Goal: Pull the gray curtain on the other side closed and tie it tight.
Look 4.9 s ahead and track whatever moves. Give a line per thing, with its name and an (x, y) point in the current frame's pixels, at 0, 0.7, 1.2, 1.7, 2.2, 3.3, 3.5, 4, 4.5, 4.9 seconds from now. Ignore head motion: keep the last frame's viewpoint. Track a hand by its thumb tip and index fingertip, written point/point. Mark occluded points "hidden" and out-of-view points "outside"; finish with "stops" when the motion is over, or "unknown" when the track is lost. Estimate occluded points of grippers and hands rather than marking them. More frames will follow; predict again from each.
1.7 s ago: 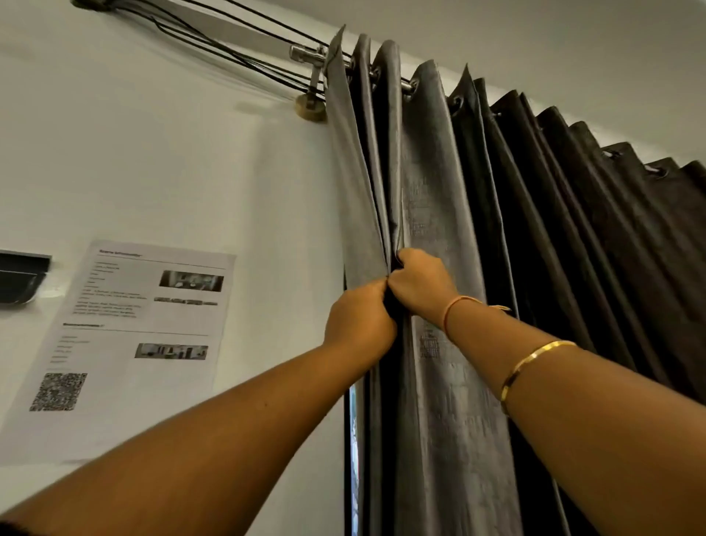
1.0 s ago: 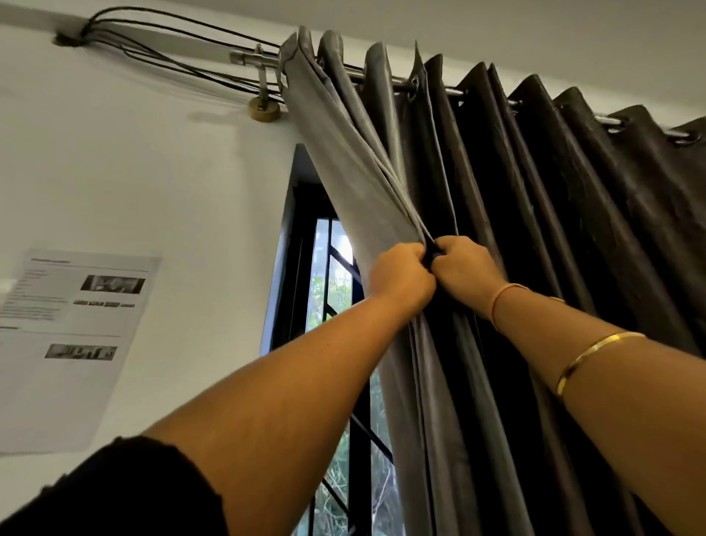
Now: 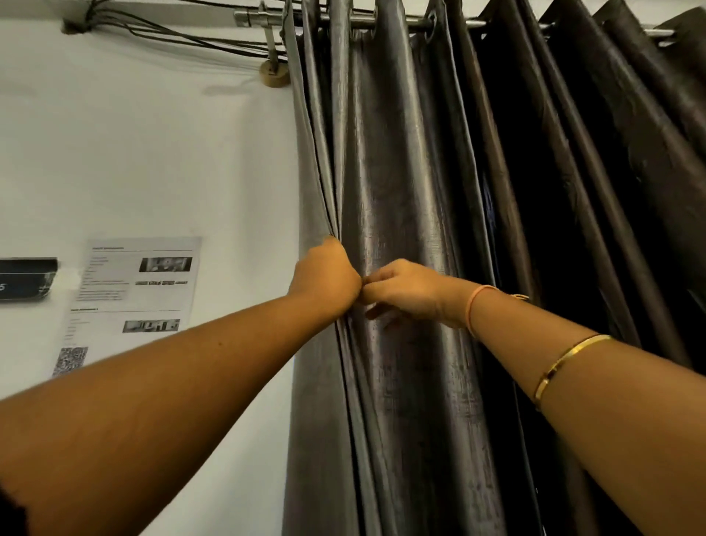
gray curtain: (375, 276) (351, 246) (321, 240) (386, 261) (393, 280) (346, 257) (314, 254) (210, 249) (321, 261) (320, 314)
left hand: (342, 267)/(333, 252) (290, 269)/(292, 239) (237, 245)/(238, 229) (325, 269)/(329, 259) (341, 328)/(349, 317) (315, 300)/(309, 278) (292, 290)/(294, 256) (179, 291)/(184, 262) (317, 312)/(321, 296) (318, 364)/(319, 362)
right hand: (357, 301)/(358, 312) (363, 239)/(359, 247) (255, 185)/(253, 194) (343, 248)/(338, 248) (321, 300)/(336, 301) (390, 234)/(384, 227) (314, 200)/(315, 200) (191, 168)/(187, 180) (357, 253)/(345, 241) (334, 326)/(344, 329)

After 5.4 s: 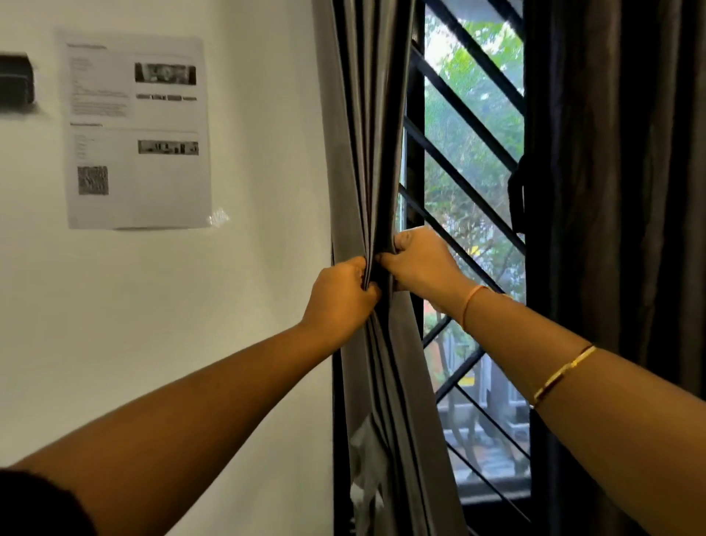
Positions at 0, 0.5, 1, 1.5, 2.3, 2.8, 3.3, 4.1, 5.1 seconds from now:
gray curtain: (373, 254) (377, 337) (367, 372) (359, 393) (364, 381) (375, 368) (364, 367) (363, 366) (350, 375)
gray fabric tieback: (367, 470) (367, 470) outside (365, 524) outside (392, 533) (375, 535) (375, 530) (362, 496)
left hand: (377, 276)/(371, 287) (378, 395)/(379, 394) (385, 466)/(379, 418) (366, 481)/(366, 462) (386, 459)/(370, 414) (377, 447)/(379, 438) (369, 446)/(357, 411) (379, 448)/(376, 415) (355, 433)/(349, 424)
right hand: (379, 257)/(392, 268) (368, 349)/(404, 393) (362, 411)/(400, 439) (375, 408)/(408, 437) (351, 428)/(366, 455) (416, 416)/(416, 399) (383, 425)/(375, 416) (377, 439)/(363, 449) (402, 440)/(405, 446)

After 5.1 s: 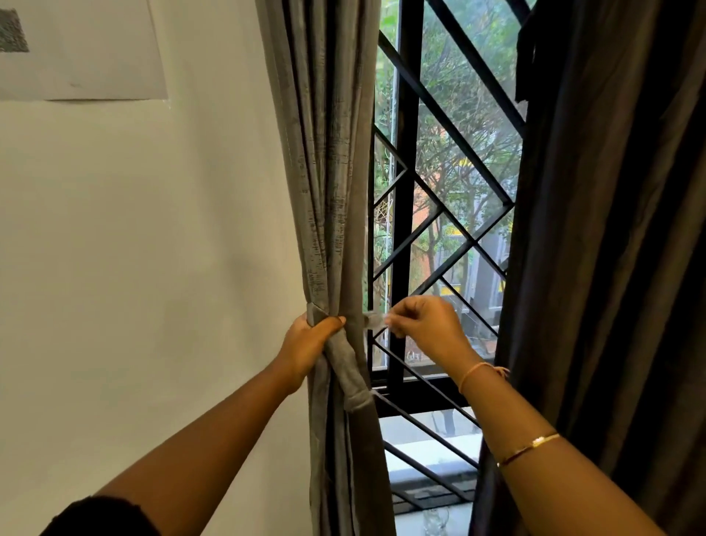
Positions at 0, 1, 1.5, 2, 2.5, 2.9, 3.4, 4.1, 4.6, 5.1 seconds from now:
gray curtain: (335, 260) (350, 282) (352, 283) (343, 282) (338, 279) (340, 281) (314, 280) (321, 284) (341, 290) (340, 289)
gray fabric tieback: (342, 348) (345, 352) (362, 330) (347, 335) (340, 326) (336, 320) (327, 323) (325, 323) (343, 334) (339, 326)
left hand: (340, 310)/(335, 304) (353, 313)/(341, 298) (332, 329)/(335, 336) (334, 323)/(347, 336) (347, 324)/(364, 317) (366, 357)/(367, 328) (321, 304)/(329, 329) (328, 326)/(333, 336) (348, 351)/(340, 340) (342, 342)/(327, 330)
right hand: (385, 316)/(388, 321) (400, 293)/(392, 302) (370, 322)/(365, 333) (348, 357)/(356, 375) (354, 325)/(370, 352) (335, 322)/(349, 335) (335, 337)/(343, 336) (331, 334)/(323, 337) (348, 335)/(338, 328) (356, 322)/(359, 314)

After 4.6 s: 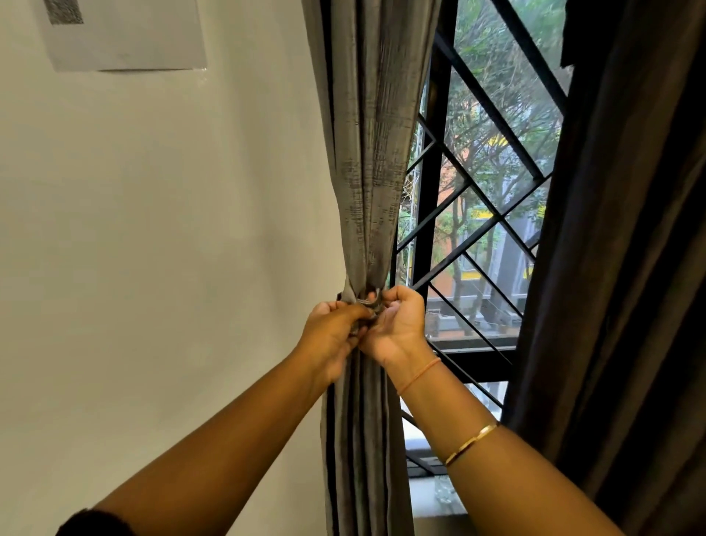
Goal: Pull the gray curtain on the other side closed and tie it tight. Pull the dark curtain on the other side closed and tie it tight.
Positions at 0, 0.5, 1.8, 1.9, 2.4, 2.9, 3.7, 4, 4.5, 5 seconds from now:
gray curtain: (367, 254) (366, 253) (386, 105) stops
gray fabric tieback: (365, 302) (363, 294) (370, 284) (369, 279) (377, 270) stops
dark brown curtain: (623, 265) (623, 265) (623, 265) (623, 265) (623, 265) (623, 265) outside outside outside outside
left hand: (372, 311)/(364, 302) (366, 304)/(353, 292) (348, 306)/(335, 310) (346, 297)/(336, 303) (434, 306)/(420, 316) (601, 172)/(564, 160) (673, 98)/(639, 62) (573, 104)/(597, 41) (520, 95)/(519, 28) (512, 109)/(520, 96)
right hand: (373, 295)/(364, 289) (380, 285)/(384, 277) (407, 264)/(413, 268) (406, 261)/(411, 266) (446, 241)/(450, 253) (659, 145)/(662, 131) (661, 110)/outside (638, 107)/(645, 109) (538, 93)/(523, 78) (527, 105)/(527, 98)

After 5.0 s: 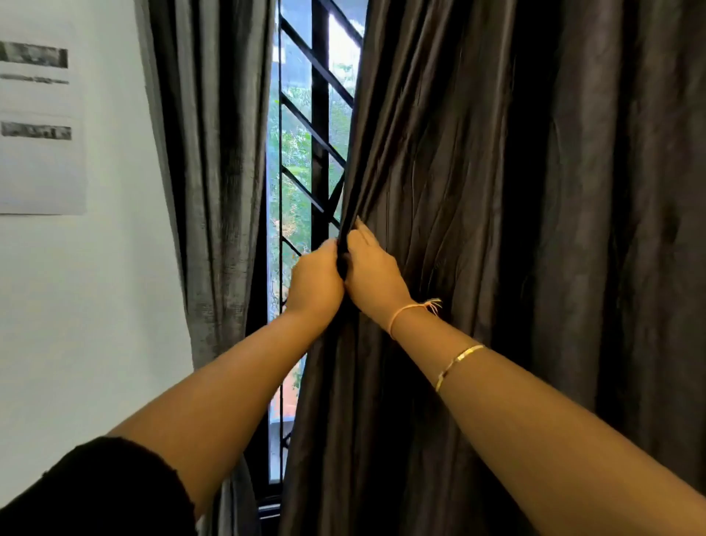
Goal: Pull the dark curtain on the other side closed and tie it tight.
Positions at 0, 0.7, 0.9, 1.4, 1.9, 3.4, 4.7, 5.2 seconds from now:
dark brown curtain: (430, 265) (513, 278) (518, 266) (521, 217) (517, 117) (543, 185) (505, 143) (419, 120)
left hand: (333, 261)/(342, 250) (467, 281)/(457, 282) (454, 279)/(429, 236) (440, 256)/(449, 205) (428, 195)/(437, 152) (470, 229)/(473, 229) (445, 192)/(447, 173) (368, 184)/(383, 199)
right hand: (346, 258)/(347, 252) (445, 318)/(444, 307) (467, 304)/(461, 300) (536, 212)/(587, 178) (463, 197)/(480, 149) (462, 258)/(475, 205) (495, 184)/(490, 147) (368, 151)/(357, 107)

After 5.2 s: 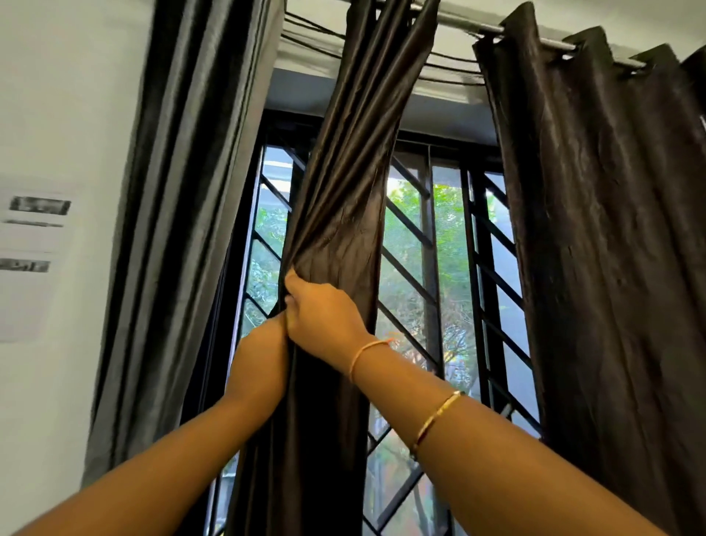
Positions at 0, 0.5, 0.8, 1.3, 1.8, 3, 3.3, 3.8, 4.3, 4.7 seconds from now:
dark brown curtain: (331, 276) (400, 308) (388, 326) (394, 348) (388, 362) (399, 353) (395, 347) (377, 339) (360, 335) (363, 337)
left hand: (293, 327)/(302, 345) (370, 349)/(371, 322) (373, 355)/(383, 310) (381, 377)/(374, 377) (385, 371)/(376, 390) (424, 343)/(397, 333) (404, 291)/(385, 287) (380, 293)/(384, 306) (360, 304)/(364, 308) (359, 305)/(352, 302)
right hand: (290, 299)/(284, 259) (399, 358)/(408, 321) (386, 380)/(398, 389) (385, 395)/(405, 411) (389, 424)/(367, 391) (392, 363)/(382, 364) (411, 344)/(387, 357) (390, 305)/(377, 292) (369, 308)/(361, 293) (379, 309)/(374, 306)

